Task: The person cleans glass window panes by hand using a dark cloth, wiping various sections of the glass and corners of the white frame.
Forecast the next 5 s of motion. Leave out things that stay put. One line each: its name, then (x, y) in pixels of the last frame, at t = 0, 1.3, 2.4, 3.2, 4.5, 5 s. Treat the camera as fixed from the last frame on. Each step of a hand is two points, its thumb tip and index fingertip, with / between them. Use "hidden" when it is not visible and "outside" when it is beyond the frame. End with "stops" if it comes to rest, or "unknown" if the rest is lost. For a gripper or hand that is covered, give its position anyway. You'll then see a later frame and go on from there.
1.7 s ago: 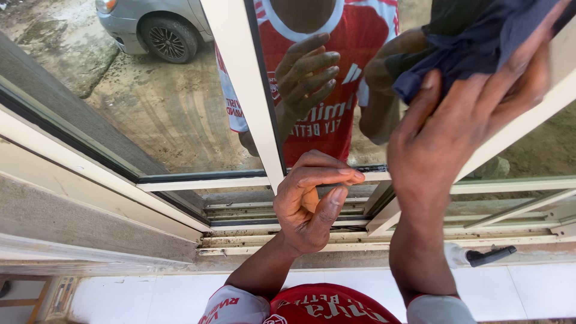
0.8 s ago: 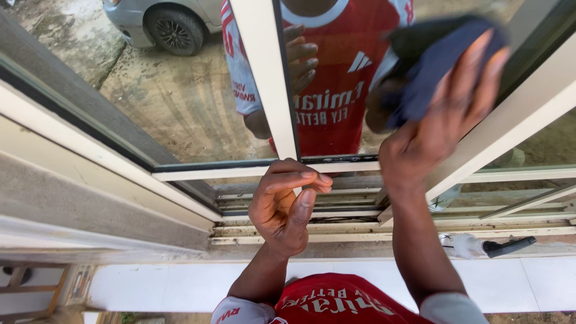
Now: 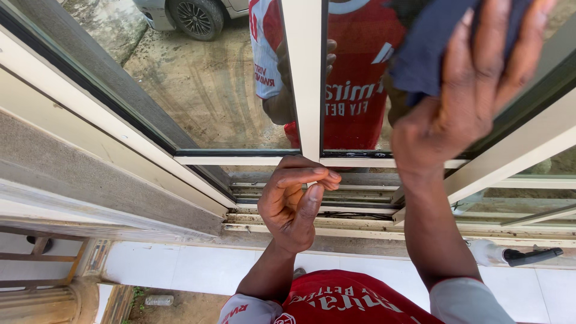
dark navy cloth: (445, 50) (518, 76) (348, 117) (348, 144) (424, 129) (466, 143)
left hand: (316, 187)/(319, 174) (343, 187)/(350, 178) (369, 195)/(360, 158) (357, 188)/(341, 151) (437, 184)/(429, 137) (501, 177)/(513, 134)
right hand: (440, 68)/(441, 31) (487, 104)/(514, 65) (341, 141)/(340, 131) (341, 170)/(341, 159) (407, 147)/(412, 140) (410, 182)/(467, 162)

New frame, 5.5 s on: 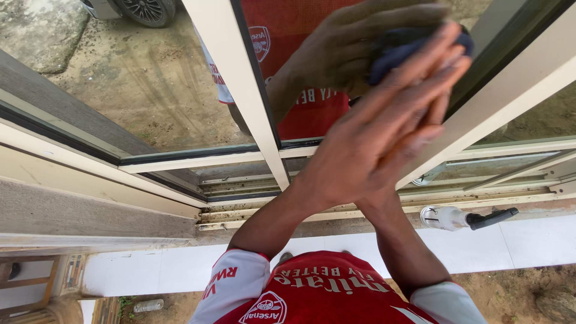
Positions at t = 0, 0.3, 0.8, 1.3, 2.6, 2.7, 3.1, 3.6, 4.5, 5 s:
dark navy cloth: (414, 54) (327, 102) (463, 37) (380, 102) outside outside (400, 60) (390, 81) (397, 94) (395, 95)
left hand: (423, 143)/(424, 97) (337, 157)/(334, 119) (457, 144)/(455, 74) (403, 156)/(383, 100) (481, 93)/(498, 17) (450, 76)/outside (423, 93)/(449, 55) (476, 111)/(500, 89) (502, 100)/(508, 86) (507, 98)/(511, 84)
right hand: (349, 137)/(381, 93) (304, 157)/(319, 116) (348, 110)/(393, 57) (329, 153)/(354, 111) (358, 50)/(392, 10) (355, 50)/(386, 14) (349, 108)/(364, 92) (354, 130)/(355, 131) (362, 145)/(363, 142) (363, 145)/(363, 147)

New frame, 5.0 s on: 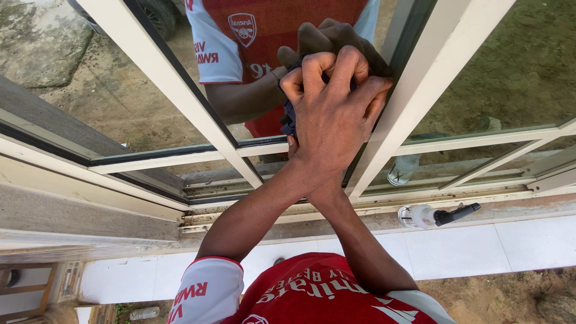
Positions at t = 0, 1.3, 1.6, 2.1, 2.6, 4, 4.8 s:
dark navy cloth: (301, 97) (107, 246) (82, 299) (104, 297) (122, 272) (284, 47) (247, 24)
left hand: (386, 96)/(384, 83) (85, 286)/(84, 277) outside outside (110, 282)/(96, 274) (244, 183)/(241, 154) (243, 179)/(247, 161)
right hand: (286, 145)/(293, 147) (132, 252)/(102, 243) (96, 297)/(75, 292) (113, 296)/(97, 292) (135, 261)/(125, 255) (295, 67)/(281, 40) (266, 50)/(232, 16)

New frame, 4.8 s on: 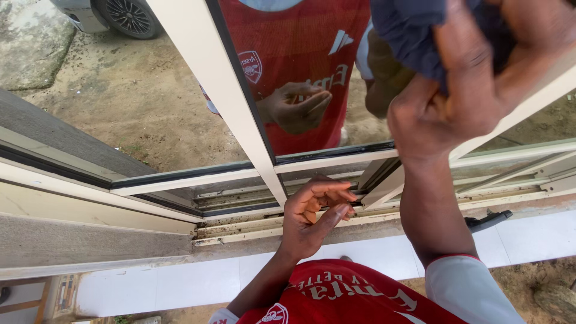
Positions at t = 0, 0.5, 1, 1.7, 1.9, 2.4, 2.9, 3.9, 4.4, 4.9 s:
dark navy cloth: (428, 38) (351, 109) (344, 130) (457, 19) (435, 5) (341, 12) outside (271, 55) (289, 127) (320, 133)
left hand: (342, 208)/(346, 188) (316, 205)/(316, 185) (304, 206)/(305, 189) (288, 213)/(293, 194) (283, 216)/(288, 197) (275, 219)/(279, 204) (257, 226)/(257, 212) (259, 227)/(258, 213) (291, 185)/(278, 152) (315, 188)/(301, 154)
right hand: (430, 69)/(427, 30) (351, 120)/(331, 110) (350, 137)/(347, 126) (376, 81)/(451, 35) (387, 43)/outside (300, 77)/(323, 22) (244, 53)/outside (279, 108)/(249, 94) (285, 158)/(289, 150) (323, 146)/(310, 144)

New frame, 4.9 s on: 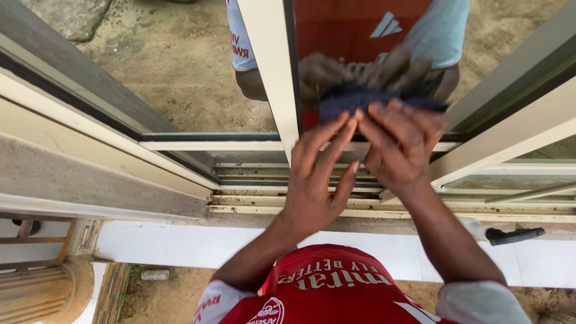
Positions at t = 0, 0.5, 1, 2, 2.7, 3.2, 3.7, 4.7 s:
dark navy cloth: (373, 103) outside (412, 86) outside outside (456, 110) (373, 118) (418, 186)
left hand: (357, 161)/(352, 121) (428, 94)/(436, 19) (415, 164)/(421, 111) outside (506, 114)/(566, 83) (439, 155)/(444, 152) (368, 159)/(380, 147) (373, 202)/(382, 173)
right hand: (372, 118)/(360, 114) (436, 32)/outside (406, 115)/(423, 106) (500, 97)/outside (446, 161)/(481, 141) (394, 195)/(425, 159) (355, 201)/(372, 148) (413, 177)/(451, 175)

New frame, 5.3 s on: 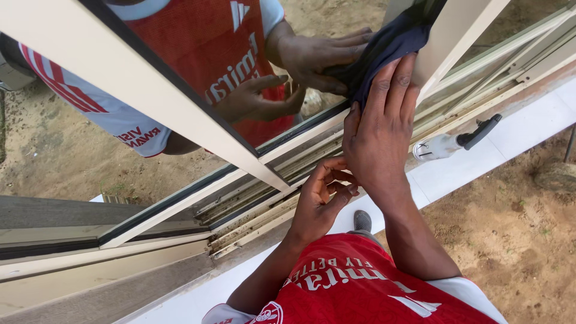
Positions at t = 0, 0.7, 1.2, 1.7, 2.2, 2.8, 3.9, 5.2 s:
dark navy cloth: (389, 56) (330, 120) (334, 131) (364, 118) (324, 137) (319, 152) (263, 177) (327, 207)
left hand: (354, 190)/(351, 163) (329, 215)/(332, 194) (311, 217)/(316, 204) (331, 216)/(336, 205) (315, 200)/(318, 197) (289, 221)/(292, 220) (275, 226)/(277, 224) (314, 206)/(315, 201)
right hand: (359, 104)/(394, 61) (323, 127)/(348, 106) (335, 140)/(348, 111) (375, 135)/(369, 113) (335, 160)/(317, 143) (319, 172)/(296, 162) (257, 170)/(244, 172) (320, 215)/(316, 191)

